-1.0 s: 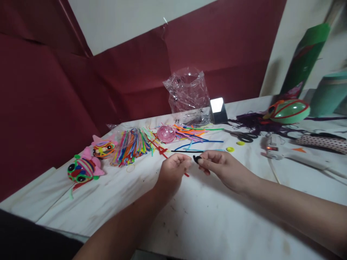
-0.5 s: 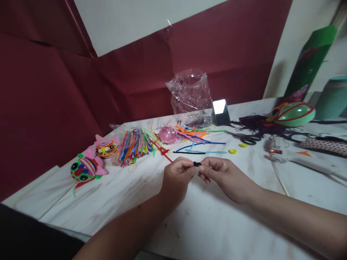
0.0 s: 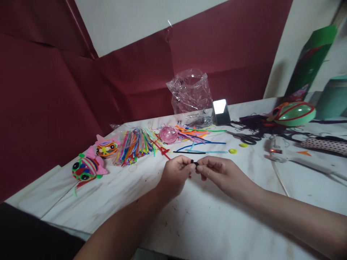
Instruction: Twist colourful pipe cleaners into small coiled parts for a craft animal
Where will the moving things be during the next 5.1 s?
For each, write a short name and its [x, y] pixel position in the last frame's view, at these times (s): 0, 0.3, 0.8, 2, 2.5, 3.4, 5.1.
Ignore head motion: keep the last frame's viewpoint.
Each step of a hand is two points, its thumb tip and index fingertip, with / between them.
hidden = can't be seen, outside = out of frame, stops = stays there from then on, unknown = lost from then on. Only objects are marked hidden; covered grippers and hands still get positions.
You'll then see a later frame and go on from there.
black pipe cleaner coil: [195, 164] [196, 166] [199, 170] [200, 172] [197, 168] [194, 163] [181, 154]
white hot glue gun: [293, 157] [293, 157] [293, 157] [293, 157] [293, 157] [293, 157] [241, 159]
left hand: [194, 165]/[192, 167] [194, 168]/[194, 171] [195, 170]/[195, 173] [198, 171]/[196, 174] [197, 169]/[195, 171] [194, 163]/[193, 167] [180, 155]/[180, 157]
right hand: [198, 166]/[199, 173] [200, 167]/[200, 175] [202, 165]/[200, 169] [203, 168]/[199, 173] [201, 169]/[203, 176] [199, 162]/[200, 168] [242, 171]/[230, 171]

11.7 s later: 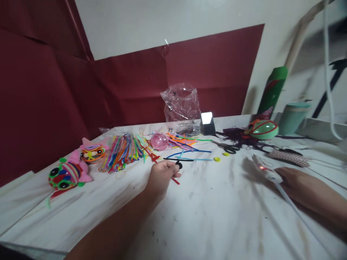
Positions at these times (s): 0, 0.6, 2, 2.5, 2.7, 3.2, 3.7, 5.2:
black pipe cleaner coil: [179, 165] [181, 166] [183, 172] [186, 173] [185, 173] [187, 174] [185, 171] [184, 172]
white hot glue gun: [268, 173] [263, 177] stops
left hand: [180, 166]/[177, 168] [181, 167]/[178, 169] [181, 172]/[181, 175] [181, 174]/[186, 175] [181, 174]/[185, 175] [187, 173]/[185, 174] [183, 171]/[182, 172] [182, 172]/[180, 173]
right hand: [272, 184]/[271, 180] [264, 167]/[264, 162] [188, 171]/[185, 172] [186, 169]/[187, 176] [186, 171]/[186, 176] [188, 170]/[188, 177] stops

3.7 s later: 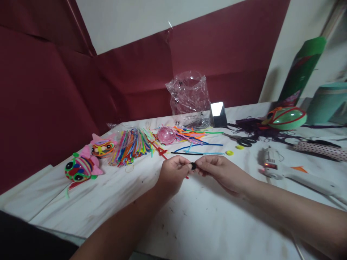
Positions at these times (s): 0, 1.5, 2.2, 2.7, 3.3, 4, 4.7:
black pipe cleaner coil: [194, 165] [192, 166] [186, 162] [193, 168] [191, 166] [195, 169] [194, 170]
left hand: [192, 166]/[190, 167] [191, 166]/[189, 167] [186, 162]/[184, 163] [193, 166]/[190, 167] [190, 165]/[188, 166] [194, 169]/[191, 169] [192, 169]/[191, 170]
right hand: [196, 163]/[197, 170] [197, 164]/[198, 168] [196, 169]/[192, 169] [197, 168]/[197, 171] [201, 167]/[198, 169] [195, 168]/[197, 173] [195, 169]/[196, 177]

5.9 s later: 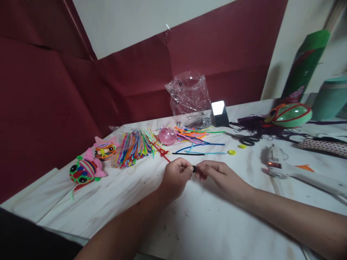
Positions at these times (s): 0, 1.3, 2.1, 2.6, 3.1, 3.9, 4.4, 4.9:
black pipe cleaner coil: [194, 169] [196, 172] [197, 166] [196, 171] [197, 172] [198, 172] [209, 166] [217, 159]
right hand: [200, 168]/[197, 176] [204, 172]/[201, 172] [198, 170]/[202, 169] [197, 170]/[200, 174] [198, 166]/[201, 166] [200, 169]/[203, 169] [215, 164]/[211, 167] [222, 149]/[219, 152]

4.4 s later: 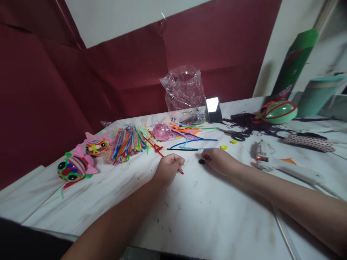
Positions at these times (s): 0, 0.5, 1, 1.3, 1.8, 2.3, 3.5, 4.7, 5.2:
black pipe cleaner coil: [202, 161] [209, 154] stops
left hand: [185, 160]/[183, 163] [185, 160]/[183, 162] [184, 160]/[184, 163] [154, 141]/[155, 143] [159, 143]/[160, 143] [172, 148]/[169, 148] [175, 165]/[175, 170] [171, 166]/[169, 172] [170, 166]/[169, 173]
right hand: [207, 159]/[203, 162] [215, 144]/[212, 147] [215, 136]/[212, 139] [218, 130]/[217, 133] [237, 111]/[236, 114] outside unknown

